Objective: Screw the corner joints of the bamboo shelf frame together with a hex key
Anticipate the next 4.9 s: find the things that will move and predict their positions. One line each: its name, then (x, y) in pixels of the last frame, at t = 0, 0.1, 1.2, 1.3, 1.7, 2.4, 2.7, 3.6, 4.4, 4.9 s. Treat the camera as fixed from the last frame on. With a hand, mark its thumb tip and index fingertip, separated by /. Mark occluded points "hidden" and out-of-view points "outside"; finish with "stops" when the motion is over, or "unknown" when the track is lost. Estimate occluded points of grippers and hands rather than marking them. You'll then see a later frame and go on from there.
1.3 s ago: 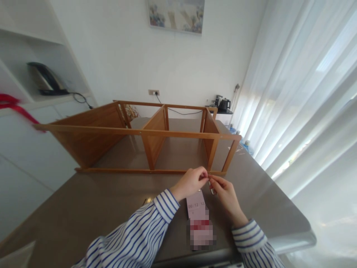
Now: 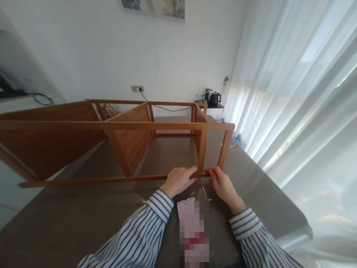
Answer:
bamboo shelf frame: (133, 141) (133, 140) (138, 138) (138, 139) (138, 135) stops
left hand: (197, 179)/(198, 171) (197, 178)/(198, 169) (204, 172)/(200, 170) (204, 172)/(200, 169) (203, 169)/(200, 164) stops
right hand: (211, 172)/(206, 172) (212, 172)/(207, 171) (215, 172)/(213, 168) (215, 172)/(214, 168) (217, 173)/(212, 168) (216, 174)/(214, 172) (215, 175)/(213, 173) (212, 170)/(211, 169) stops

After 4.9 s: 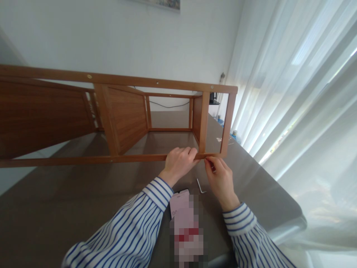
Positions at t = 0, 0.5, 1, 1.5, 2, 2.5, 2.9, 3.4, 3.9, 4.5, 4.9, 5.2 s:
silver hex key: (200, 187) (200, 187) (201, 185) (205, 186) (208, 183) (210, 179) (210, 163) (209, 164) stops
right hand: (209, 163)/(205, 159) (207, 184)/(206, 182) (208, 194)/(207, 197) (211, 188)/(210, 191) (211, 180)/(211, 182) (214, 179)/(210, 175) (215, 177)/(211, 169) (215, 177)/(208, 169) (214, 177)/(208, 169) (215, 179)/(207, 171) (215, 177)/(208, 171) (212, 175)/(209, 171)

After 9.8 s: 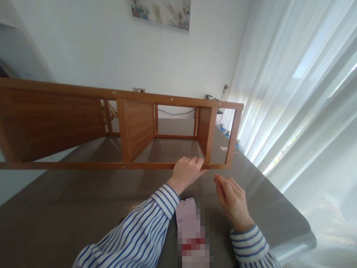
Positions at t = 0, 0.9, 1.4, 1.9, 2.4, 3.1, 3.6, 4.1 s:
right hand: (219, 186)/(214, 177) (215, 184)/(214, 179) (218, 178)/(216, 173) (217, 183)/(213, 178) (216, 184)/(212, 176) (214, 182)/(214, 180) stops

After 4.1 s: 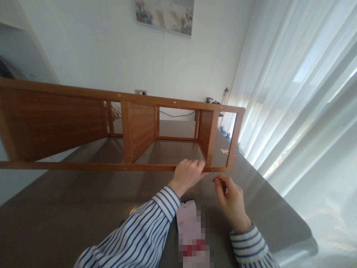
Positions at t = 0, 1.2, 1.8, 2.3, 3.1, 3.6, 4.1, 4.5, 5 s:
right hand: (218, 183)/(216, 180) (215, 186)/(213, 178) (219, 182)/(216, 175) (218, 184)/(215, 178) (218, 182)/(218, 180) (215, 182)/(214, 178) (215, 187)/(213, 175) (214, 184)/(213, 179) (222, 177)/(222, 171)

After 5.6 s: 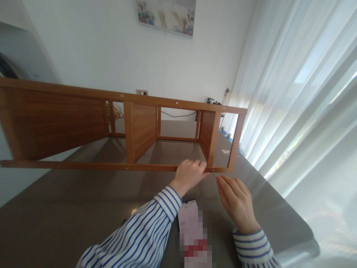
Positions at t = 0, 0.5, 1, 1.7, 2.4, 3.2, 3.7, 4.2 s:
right hand: (221, 188)/(215, 178) (220, 184)/(216, 176) (221, 188)/(215, 178) (217, 188)/(213, 181) (216, 188)/(213, 177) (214, 184)/(215, 181) (215, 186)/(214, 180) (215, 187)/(214, 186)

